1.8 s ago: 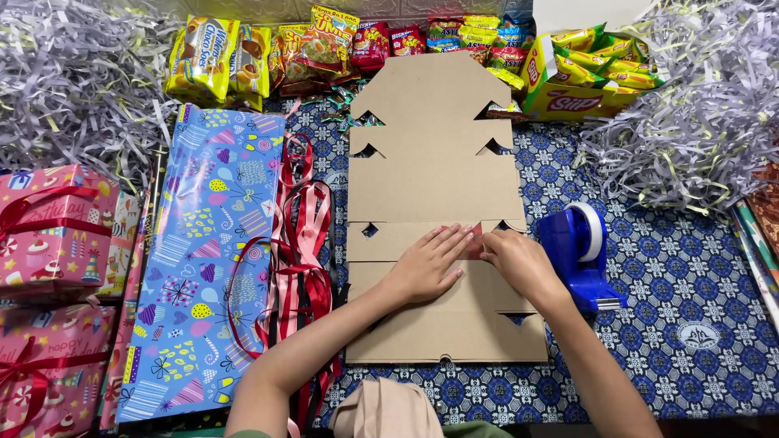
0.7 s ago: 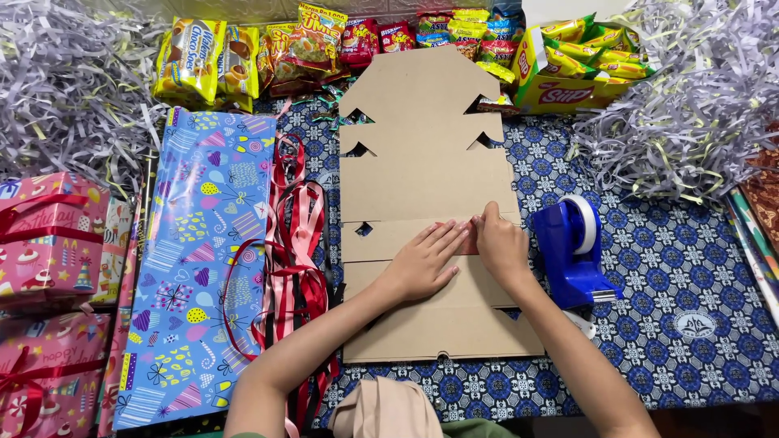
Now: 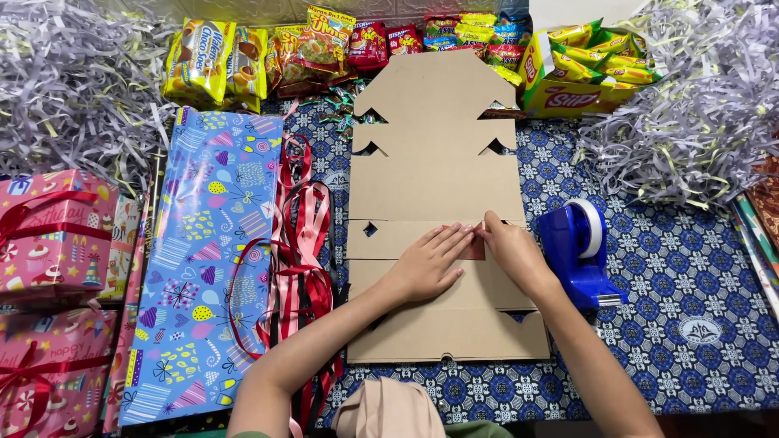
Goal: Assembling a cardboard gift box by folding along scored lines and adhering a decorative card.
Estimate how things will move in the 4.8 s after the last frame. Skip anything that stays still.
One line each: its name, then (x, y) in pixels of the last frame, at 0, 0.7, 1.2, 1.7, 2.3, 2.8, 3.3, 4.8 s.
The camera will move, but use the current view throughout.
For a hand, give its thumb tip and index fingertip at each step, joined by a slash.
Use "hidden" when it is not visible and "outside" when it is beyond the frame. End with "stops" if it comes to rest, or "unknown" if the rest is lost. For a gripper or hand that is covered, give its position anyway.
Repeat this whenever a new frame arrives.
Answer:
left hand: (461, 271)/(473, 235) (461, 272)/(465, 221) (461, 271)/(455, 215) (460, 272)/(475, 239) (446, 264)/(456, 243) (436, 266)/(447, 239) (361, 255)/(362, 227) (393, 263)/(385, 227)
right hand: (482, 234)/(492, 234) (468, 262)/(475, 222) (492, 236)/(506, 190) (489, 244)/(512, 189) (467, 244)/(472, 235) (458, 239)/(465, 231) (458, 239)/(465, 232) (416, 248)/(426, 237)

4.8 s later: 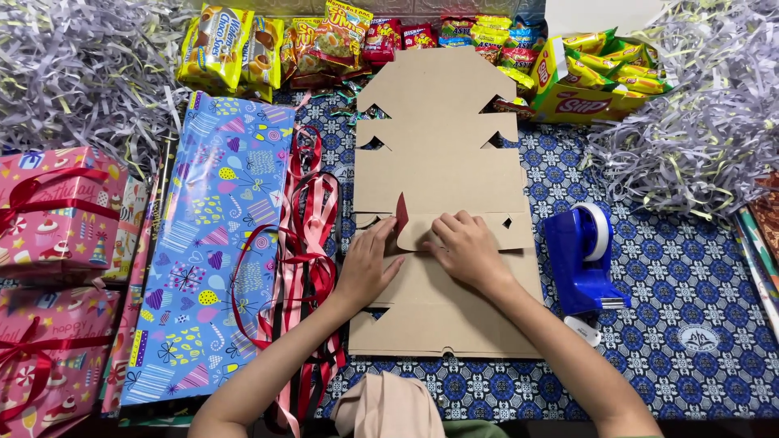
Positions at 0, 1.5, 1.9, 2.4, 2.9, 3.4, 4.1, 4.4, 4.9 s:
left hand: (404, 256)/(398, 220) (404, 257)/(402, 235) (407, 261)/(402, 236) (402, 268)/(399, 242) (393, 265)/(394, 254) (394, 273)/(395, 255) (394, 276)/(395, 255) (388, 260)/(394, 248) (385, 253)/(396, 223)
right hand: (427, 243)/(438, 233) (424, 237)/(425, 219) (424, 241)/(412, 236) (418, 243)/(406, 231) (419, 249)/(404, 240) (422, 247)/(397, 227) (412, 237)/(396, 217) (406, 238)/(393, 219) (417, 251)/(401, 230)

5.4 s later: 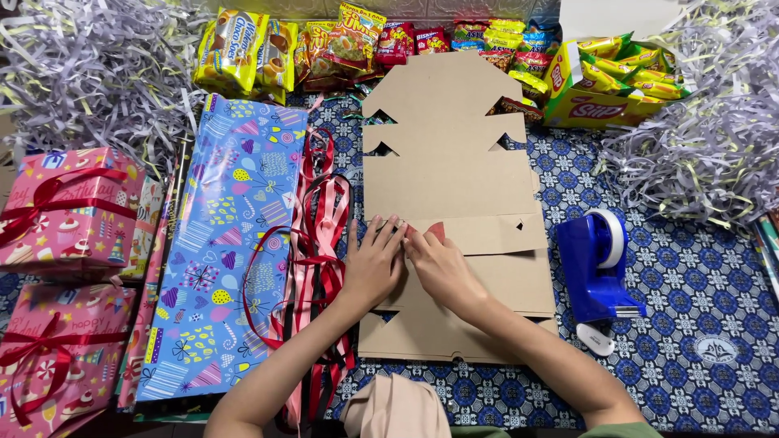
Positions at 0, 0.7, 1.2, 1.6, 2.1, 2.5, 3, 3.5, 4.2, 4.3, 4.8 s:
right hand: (424, 256)/(406, 244) (422, 257)/(407, 252) (430, 268)/(409, 258) (427, 252)/(413, 243) (430, 258)/(414, 246) (432, 267)/(414, 254) (439, 253)/(419, 231) (435, 258)/(410, 237) (438, 263)/(407, 245) stops

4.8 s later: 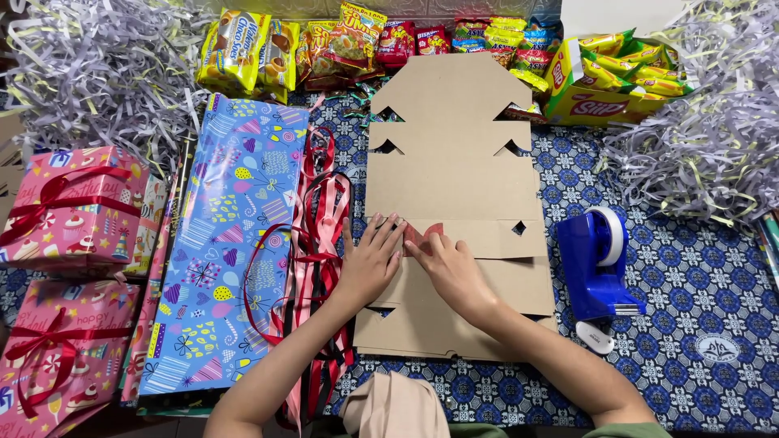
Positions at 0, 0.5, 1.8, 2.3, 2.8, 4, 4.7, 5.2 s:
flat die-cut cardboard box blank with red underside: (450, 167) (449, 167) (452, 167) (451, 167) (451, 168) (442, 180) stops
left hand: (398, 252)/(406, 224) (397, 252)/(405, 223) (374, 242)/(379, 212) (407, 257)/(412, 225) (410, 252)/(410, 230) (420, 229)/(423, 224) (435, 208)/(436, 205) (467, 198)/(466, 187)
right hand: (437, 260)/(407, 245) (441, 245)/(428, 223) (417, 236)/(414, 234) (423, 243)/(414, 231) (437, 242)/(442, 215) (446, 263)/(444, 233) (450, 260)/(449, 230) (451, 256)/(453, 237)

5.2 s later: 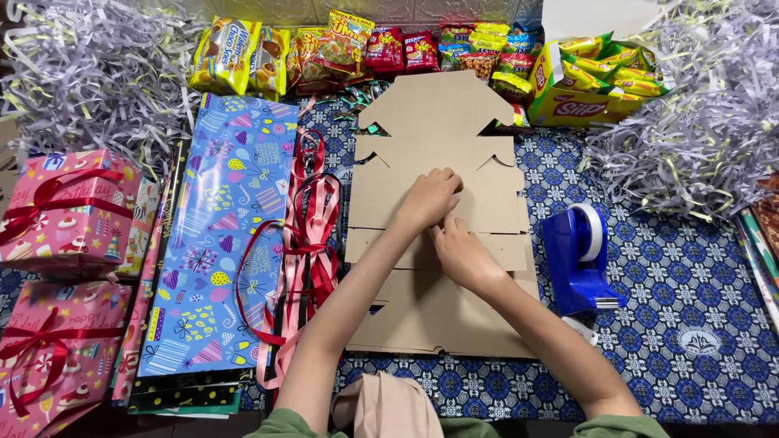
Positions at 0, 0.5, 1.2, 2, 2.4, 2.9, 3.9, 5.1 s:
left hand: (457, 199)/(456, 188) (463, 201)/(457, 167) (464, 202)/(457, 168) (469, 205)/(464, 173) (469, 206)/(476, 179) (466, 204)/(479, 185) (458, 210)/(467, 197) (471, 205)/(476, 178)
right hand: (442, 256)/(444, 237) (412, 326)/(406, 296) (404, 389)/(395, 389) (501, 193)/(507, 178) (514, 182)/(517, 183) (515, 183)/(531, 170) (487, 187)/(489, 181) (473, 199)/(481, 200)

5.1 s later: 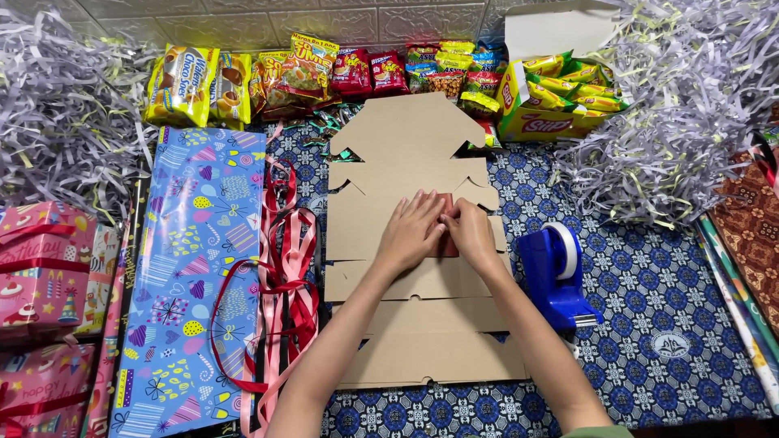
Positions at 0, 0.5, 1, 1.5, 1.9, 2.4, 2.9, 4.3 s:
right hand: (443, 221)/(452, 220) (456, 200)/(467, 206) (449, 199)/(464, 202) (449, 203)/(463, 205) (449, 211)/(464, 214) (450, 217)/(465, 220) (452, 228)/(467, 231) (454, 252)/(469, 256)

